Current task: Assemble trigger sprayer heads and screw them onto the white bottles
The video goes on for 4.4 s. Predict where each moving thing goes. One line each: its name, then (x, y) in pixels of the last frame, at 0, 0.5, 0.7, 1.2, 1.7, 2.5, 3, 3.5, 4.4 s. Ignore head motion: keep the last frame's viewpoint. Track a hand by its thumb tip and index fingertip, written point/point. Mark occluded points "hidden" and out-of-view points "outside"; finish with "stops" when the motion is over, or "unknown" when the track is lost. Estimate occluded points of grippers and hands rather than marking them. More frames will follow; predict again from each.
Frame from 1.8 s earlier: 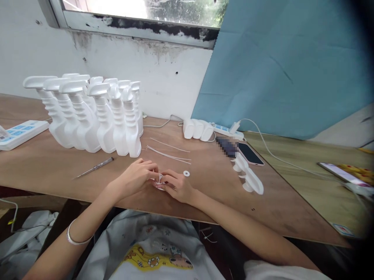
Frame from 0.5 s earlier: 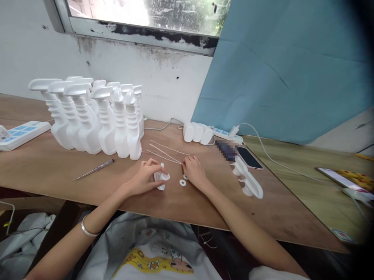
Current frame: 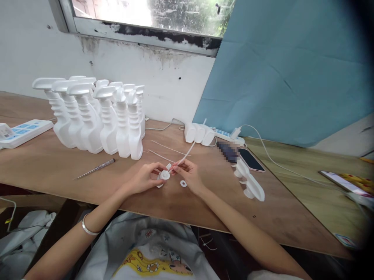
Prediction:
white trigger sprayer head: (164, 177) (164, 177) (163, 178) (163, 178) (164, 175) (160, 179) (151, 172) (151, 172) (152, 179)
thin white dip tube: (191, 149) (197, 153) (202, 166) (186, 181) (172, 150) (179, 153) (176, 153) (172, 151) hidden
white plastic bottle: (189, 132) (189, 132) (189, 132) (189, 132) (189, 132) (187, 128) (218, 115) (207, 121) (175, 136)
left hand: (165, 181)/(168, 173) (166, 182)/(169, 173) (166, 182)/(168, 174) (166, 182)/(164, 176) (166, 180)/(166, 173) (166, 182)/(159, 174) (155, 174)/(155, 176) (154, 173)/(154, 175) (155, 173)/(154, 158)
right hand: (175, 167)/(175, 167) (173, 169)/(171, 168) (172, 172)/(168, 172) (170, 173)/(164, 174) (189, 146)/(191, 140) (187, 136)/(189, 128) (244, 101)/(246, 98) unknown

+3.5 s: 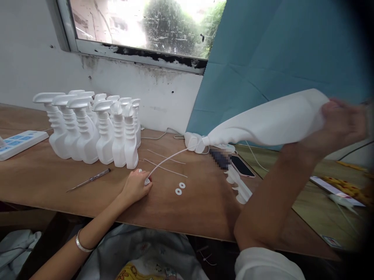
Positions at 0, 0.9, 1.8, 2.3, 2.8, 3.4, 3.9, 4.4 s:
white trigger sprayer head: (146, 180) (148, 188) (147, 190) (146, 190) (144, 201) (146, 199) (146, 200) (144, 204)
white plastic bottle: (196, 132) (168, 146) (166, 147) (167, 146) (167, 150) (169, 150) (172, 153) (174, 158)
left hand: (149, 182)/(150, 184) (151, 182)/(149, 167) (153, 181)/(151, 167) (154, 182)/(151, 165) (157, 203)/(157, 195) (159, 197)/(160, 177) (159, 199)/(162, 178) (156, 203)/(165, 184)

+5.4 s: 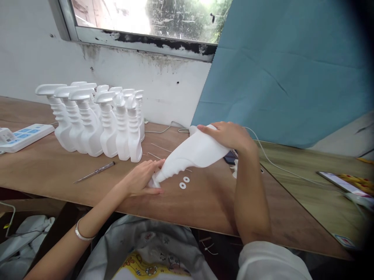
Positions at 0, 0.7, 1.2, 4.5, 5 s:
white trigger sprayer head: (153, 183) (159, 179) (190, 122) (150, 97) (150, 97)
white plastic bottle: (196, 152) (196, 182) (191, 163) (148, 128) (148, 128)
left hand: (163, 190)/(166, 162) (162, 185)/(161, 174) unknown
right hand: (200, 128)/(210, 137) (170, 194)/(156, 164) (181, 130)/(186, 131) (165, 170)/(168, 169) (162, 168)/(164, 169)

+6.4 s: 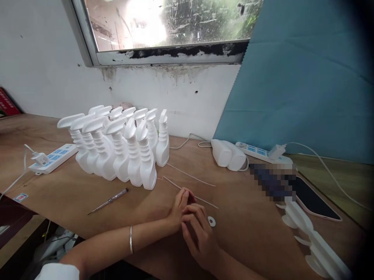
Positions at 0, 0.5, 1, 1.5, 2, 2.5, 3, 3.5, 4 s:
white trigger sprayer head: (298, 218) (298, 218) (291, 216) (216, 194) (201, 198) (198, 199) (196, 199) (192, 203) (192, 203)
small white washer: (208, 231) (208, 231) (204, 227) (199, 202) hidden hidden hidden hidden hidden
left hand: (188, 190)/(193, 199) (202, 223)/(205, 215) (207, 231)/(206, 226) (198, 201)/(195, 202) (200, 204)/(192, 199) (199, 203)/(192, 200) (198, 207)/(196, 198) (197, 206)/(194, 204) (195, 209)/(195, 208)
right hand: (187, 225)/(183, 225) (286, 193)/(291, 190) (285, 207)/(289, 201) (220, 187)/(215, 183) (208, 194)/(204, 187) (194, 207)/(196, 188) (198, 205)/(199, 194) (196, 209)/(197, 205) (195, 210)/(198, 207)

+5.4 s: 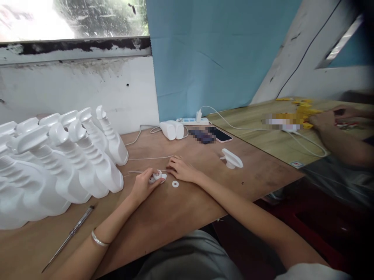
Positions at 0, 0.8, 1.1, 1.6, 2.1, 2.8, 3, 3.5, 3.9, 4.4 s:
thin white dip tube: (140, 172) (178, 149) (177, 147) (170, 146) (171, 147) (160, 146) (158, 149) (157, 143) hidden hidden
white plastic bottle: (168, 130) (168, 130) (168, 130) (168, 130) (168, 130) (166, 129) (165, 121) outside (154, 125) (146, 145)
left hand: (162, 179)/(158, 176) (164, 182)/(159, 174) (164, 182)/(158, 168) (164, 182)/(157, 167) (164, 180)/(157, 167) (163, 181)/(157, 175) stops
right hand: (168, 171)/(167, 168) (164, 166)/(164, 163) (162, 167)/(163, 164) (161, 170)/(159, 170) (160, 174)/(158, 173) (164, 134)/(164, 127) (169, 114)/(175, 105) unknown

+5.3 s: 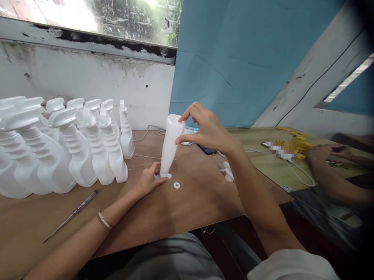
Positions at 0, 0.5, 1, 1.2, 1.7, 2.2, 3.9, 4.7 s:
white plastic bottle: (171, 142) (172, 142) (182, 156) (186, 162) (175, 148) (162, 140) (165, 145) hidden
left hand: (168, 179)/(163, 167) (168, 179)/(162, 168) (168, 180)/(163, 168) (168, 179)/(166, 172) (168, 179)/(167, 174) (166, 173)/(163, 171) (165, 175)/(164, 170) unknown
right hand: (177, 140)/(178, 123) (180, 126)/(184, 119) (177, 140)/(175, 136) (180, 136)/(176, 121) (185, 154)/(172, 130) (173, 131)/(165, 118) (138, 125)/(152, 121) (161, 165)/(163, 151)

